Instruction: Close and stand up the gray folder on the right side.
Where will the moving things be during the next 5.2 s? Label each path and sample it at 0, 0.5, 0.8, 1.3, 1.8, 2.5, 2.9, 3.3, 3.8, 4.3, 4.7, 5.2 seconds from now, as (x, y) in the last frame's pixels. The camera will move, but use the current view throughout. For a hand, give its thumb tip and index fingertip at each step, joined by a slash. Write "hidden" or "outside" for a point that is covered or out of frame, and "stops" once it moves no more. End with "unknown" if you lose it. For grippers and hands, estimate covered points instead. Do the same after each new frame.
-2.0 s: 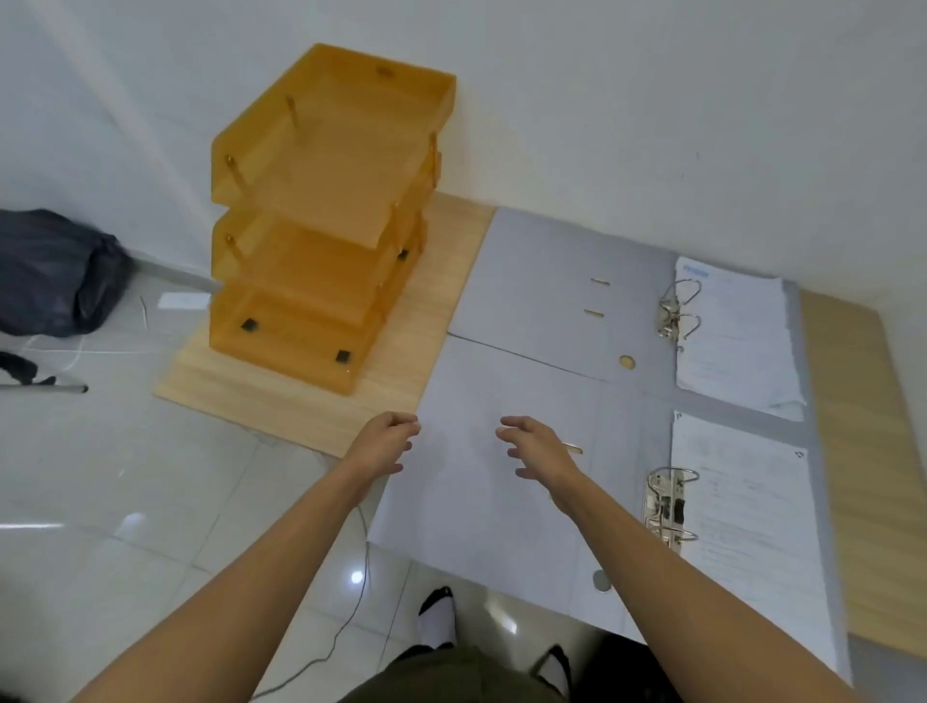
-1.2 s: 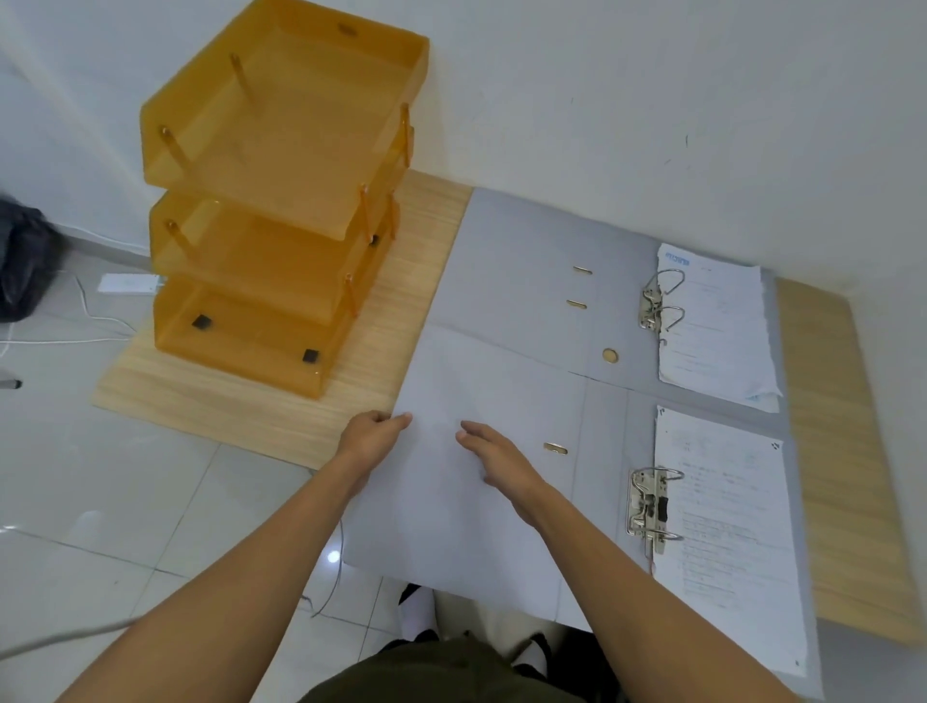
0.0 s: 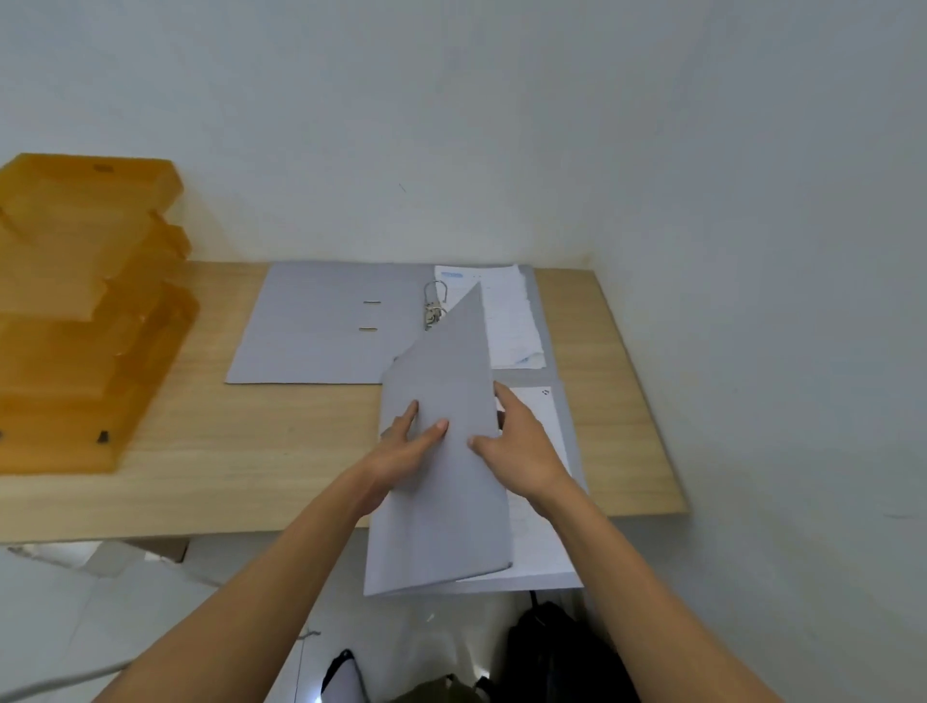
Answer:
gray lever arch binder: (466, 471) (500, 471) (493, 476) (498, 480) (527, 460) (580, 366) (624, 344) (630, 325) (615, 283) (621, 276) (616, 277) (625, 271)
left hand: (444, 412)/(416, 396) (463, 507)/(415, 478) (458, 511)/(416, 486) (459, 475)/(450, 496) (517, 424)/(541, 439) (598, 433)/(595, 365) (587, 403)/(593, 316) (616, 362)/(606, 289) (637, 311)/(615, 255) (656, 296)/(626, 235) (641, 302)/(620, 246) (615, 303)/(613, 258)
right hand: (473, 437)/(473, 380) (583, 503)/(599, 455) (534, 514)/(545, 462) (512, 515)/(519, 481) (550, 444)/(554, 424) (581, 367)/(620, 318) (614, 375)/(637, 325) (647, 363)/(642, 339) (647, 307)/(654, 306) (660, 302)/(666, 292) (657, 306)/(662, 295) (637, 306)/(643, 294)

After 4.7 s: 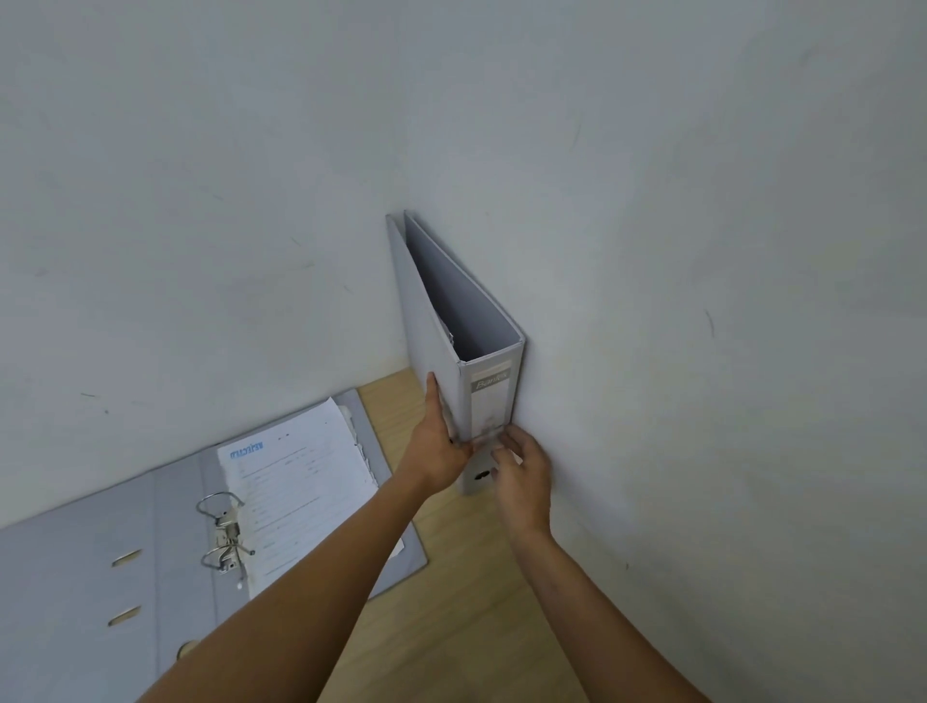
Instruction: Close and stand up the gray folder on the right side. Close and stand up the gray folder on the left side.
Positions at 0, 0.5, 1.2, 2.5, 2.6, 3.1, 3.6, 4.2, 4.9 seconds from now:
gray lever arch binder: (458, 358) (464, 352) (491, 340) stops
gray lever arch binder: (180, 568) (180, 568) (180, 568) (172, 571) (159, 574) (234, 525) (282, 490) (322, 506) (326, 514)
left hand: (479, 445)/(428, 373) (445, 471)/(422, 402) (76, 664)/(75, 624) outside outside (75, 582)/(100, 544) (209, 592)/(169, 572) (243, 619)/(198, 594) (181, 568)/(237, 586)
right hand: (498, 451)/(500, 425) (470, 473)/(474, 446) (185, 624)/(182, 598) outside outside (4, 659)/(59, 568) (313, 530)/(311, 446) (336, 574)/(351, 514) (296, 558)/(335, 517)

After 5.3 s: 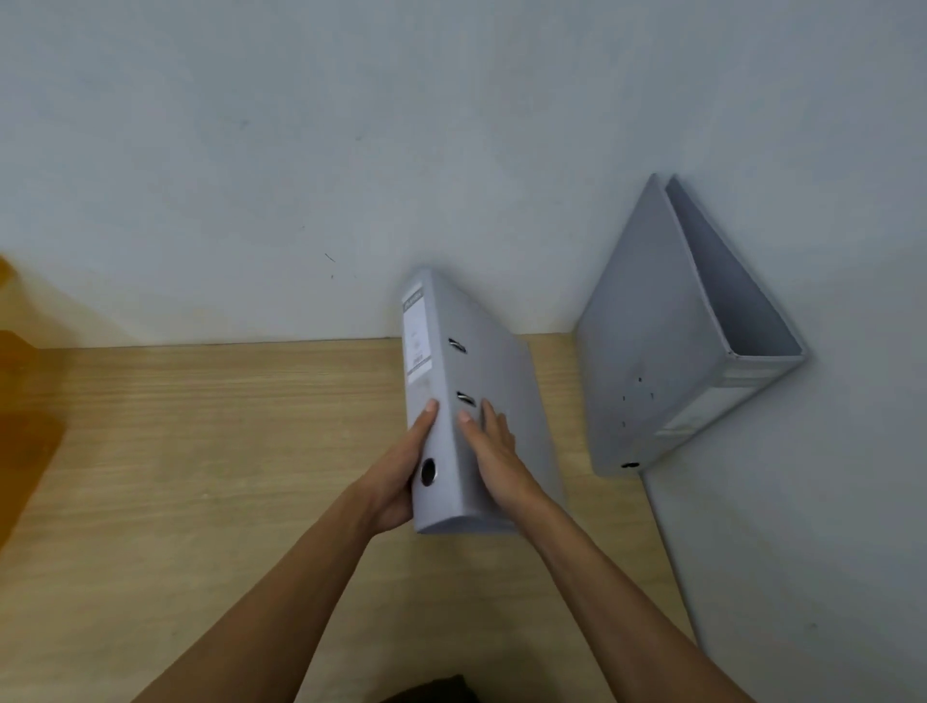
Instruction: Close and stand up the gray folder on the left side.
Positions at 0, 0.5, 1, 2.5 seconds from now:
gray lever arch binder: (475, 406) (541, 386) (619, 406) (627, 342)
left hand: (443, 405)/(471, 422) (556, 491)/(535, 418) (589, 530)/(558, 400) (591, 449)/(570, 374)
right hand: (459, 411)/(485, 397) (548, 453)/(572, 398) (603, 510)/(614, 453) (636, 429)/(641, 433)

